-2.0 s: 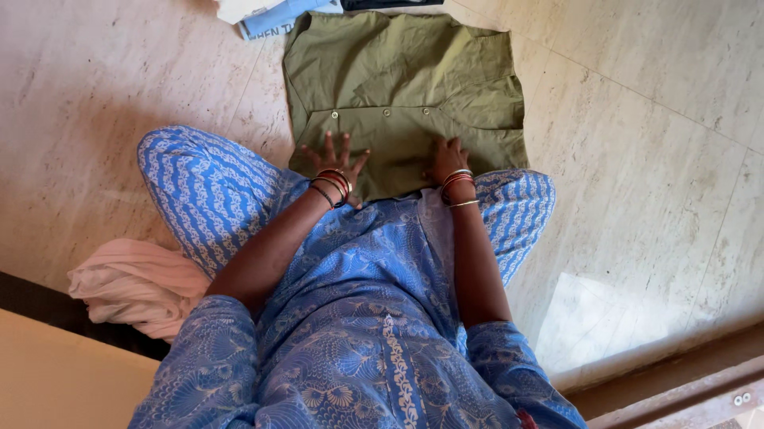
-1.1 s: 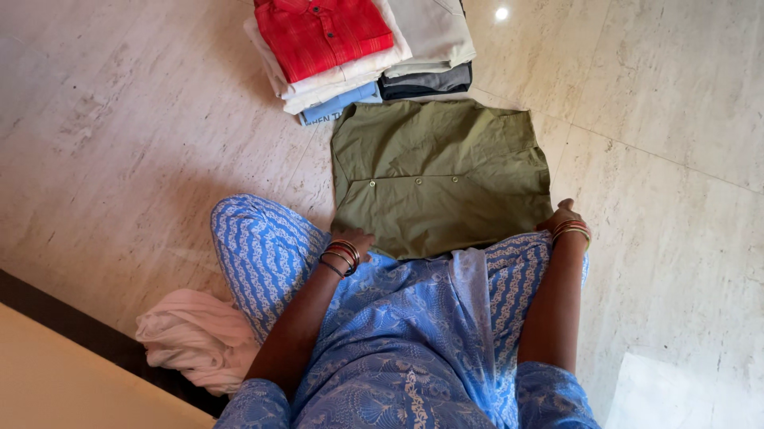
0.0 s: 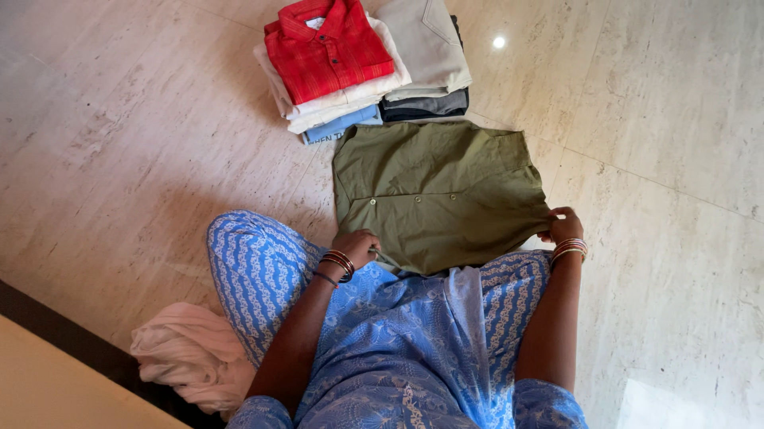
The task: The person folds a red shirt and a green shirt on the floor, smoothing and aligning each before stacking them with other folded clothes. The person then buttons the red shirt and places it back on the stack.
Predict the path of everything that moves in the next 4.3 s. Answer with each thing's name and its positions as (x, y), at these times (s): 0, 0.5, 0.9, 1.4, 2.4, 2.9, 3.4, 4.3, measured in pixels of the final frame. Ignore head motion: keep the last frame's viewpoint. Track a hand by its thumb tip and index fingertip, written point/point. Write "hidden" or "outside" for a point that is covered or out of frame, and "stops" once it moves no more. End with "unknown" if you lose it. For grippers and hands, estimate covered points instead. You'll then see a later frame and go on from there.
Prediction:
olive green shirt: (439, 194) (433, 171) (428, 166) (425, 167) (419, 168) (412, 181) (412, 181) (421, 174)
left hand: (375, 256)/(375, 251) (362, 201)/(358, 195) (326, 132)/(318, 126) unknown
right hand: (551, 221)/(548, 215) (558, 204)/(558, 196) (620, 163)/(615, 175) (522, 162)/(543, 147) (467, 207)/(490, 181) (486, 221)/(508, 218) (489, 227)/(513, 215) (519, 201)/(525, 201)

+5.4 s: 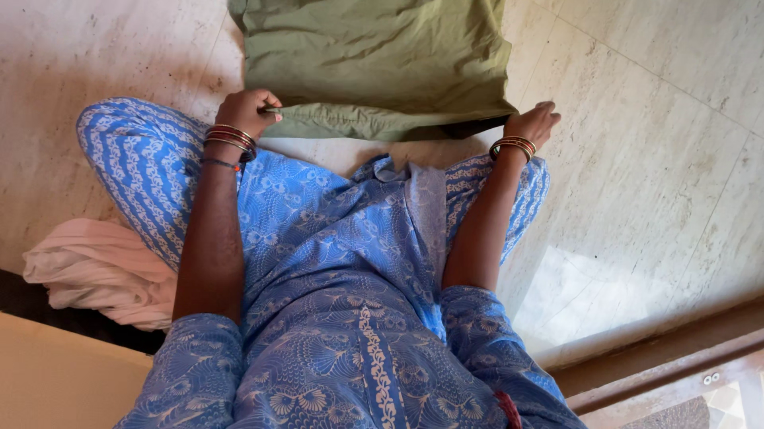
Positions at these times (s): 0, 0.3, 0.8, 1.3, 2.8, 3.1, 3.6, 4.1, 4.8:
olive green shirt: (376, 62) (369, 65) (373, 73) (369, 85) (364, 66) (369, 65) (373, 68) (375, 65) (379, 47)
left hand: (279, 118)/(275, 108) (277, 127)/(272, 118) (282, 151)/(287, 128) (298, 151)/(311, 136) (318, 150)/(321, 76) (326, 90)/(307, 30) (317, 33)/(298, 13) (311, 30)/outside (332, 79)/(331, 31)
right hand: (523, 119)/(535, 110) (446, 129)/(454, 127) (425, 138)/(439, 138) (482, 129)/(512, 117) (450, 131)/(471, 86) (455, 105)/(472, 68) (438, 110)/(459, 67) (435, 104)/(463, 61) (431, 102)/(439, 66)

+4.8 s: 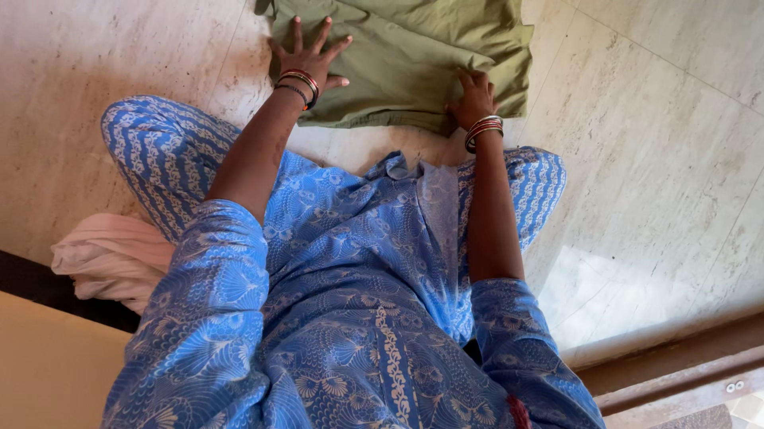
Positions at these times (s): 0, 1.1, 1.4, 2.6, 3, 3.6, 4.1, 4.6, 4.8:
olive green shirt: (396, 54) (392, 65) (392, 58) (389, 72) (387, 65) (383, 65) (378, 59) stops
left hand: (348, 85)/(348, 36) (347, 129)/(347, 125) (361, 152)/(363, 145) (309, 141)/(309, 138) (304, 136)/(297, 115) (287, 90)/(268, 83) (297, 103)/(276, 102) (289, 82)/(277, 85) (287, 85)/(279, 86)
right hand: (447, 109)/(457, 73) (445, 131)/(445, 129) (446, 131)/(442, 123) (492, 124)/(505, 105) (517, 99)/(519, 95) (509, 84)/(523, 69) (418, 85)/(435, 83) (434, 82)/(442, 62) (437, 82)/(445, 69)

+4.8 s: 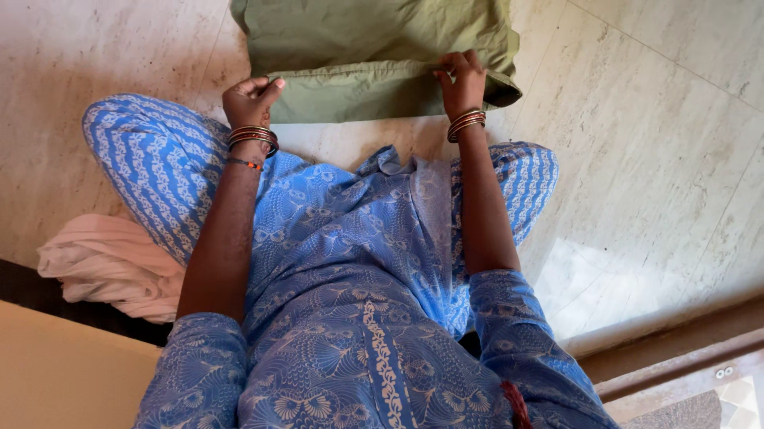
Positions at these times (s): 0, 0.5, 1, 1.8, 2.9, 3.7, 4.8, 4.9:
olive green shirt: (377, 52) (373, 53) (378, 51) (378, 44) (382, 55) (379, 74) (385, 94) (389, 89)
left hand: (281, 80)/(272, 81) (284, 98)/(265, 80) (277, 99)/(276, 87) (269, 41)/(260, 65) (251, 84)/(239, 79) (354, 141)/(350, 100) (299, 19)/(297, 7) (297, 16)/(294, 3)
right hand: (435, 75)/(443, 61) (487, 101)/(492, 67) (523, 93)/(528, 86) (506, 66)/(515, 61) (497, 102)/(515, 78) (446, 98)/(451, 89) (493, 53)/(502, 48) (500, 50)/(507, 43)

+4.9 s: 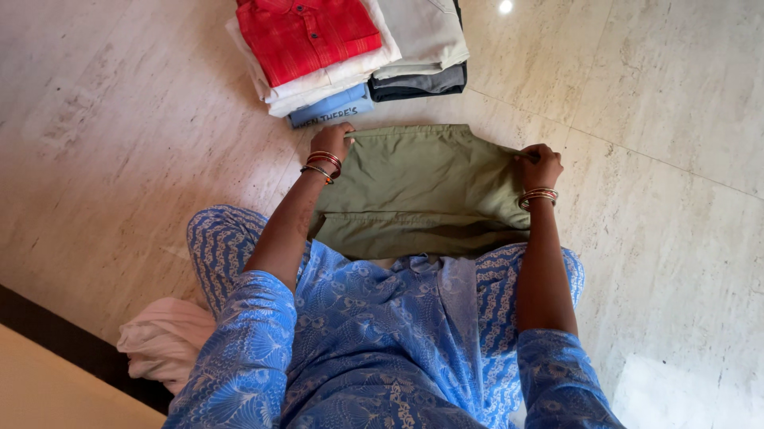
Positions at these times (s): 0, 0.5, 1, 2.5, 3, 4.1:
olive green shirt: (423, 191) (417, 191) (415, 201) (405, 175) (406, 173) (402, 183)
left hand: (352, 142)/(350, 134) (339, 154)/(339, 146) (329, 177)/(334, 168) (353, 187)/(353, 173) (370, 194)/(370, 179) (384, 227)/(387, 192)
right hand: (516, 158)/(522, 153) (516, 168)/(520, 163) (518, 185)/(521, 178) (446, 171)/(444, 166) (487, 182)/(484, 173) (478, 158)/(496, 140)

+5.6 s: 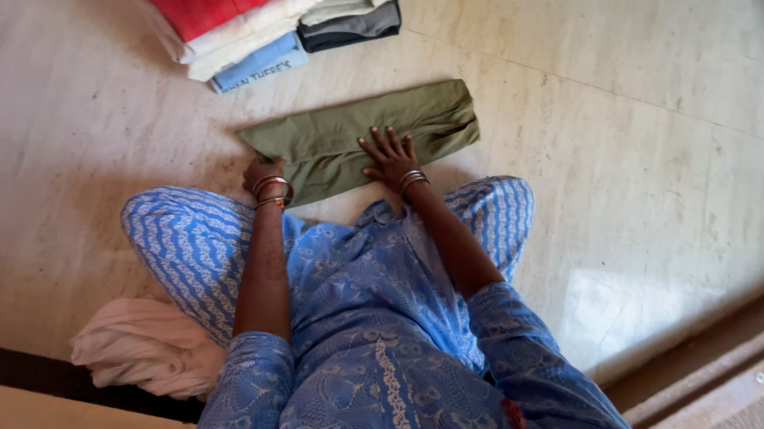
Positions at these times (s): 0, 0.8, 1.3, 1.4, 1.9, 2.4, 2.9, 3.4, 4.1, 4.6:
olive green shirt: (364, 138) (366, 133) (365, 136) (366, 136) (372, 133) (367, 135) (386, 130) (398, 133) (405, 138) (390, 142)
left hand: (282, 160)/(262, 166) (286, 156)/(252, 167) (287, 153)/(262, 145) (285, 155)/(259, 144) (286, 148)/(274, 153) (283, 156)/(246, 130) (330, 112)/(304, 82) (330, 131)/(311, 120) (363, 122)/(353, 119) (358, 123)/(336, 136)
right hand: (361, 176)/(359, 143) (345, 181)/(344, 144) (333, 198)/(326, 160) (333, 199)/(326, 159) (322, 221)/(305, 184) (317, 198)/(312, 166) (364, 165)/(359, 154) (388, 158)/(387, 158) (404, 173)/(404, 170) (403, 171)/(392, 168)

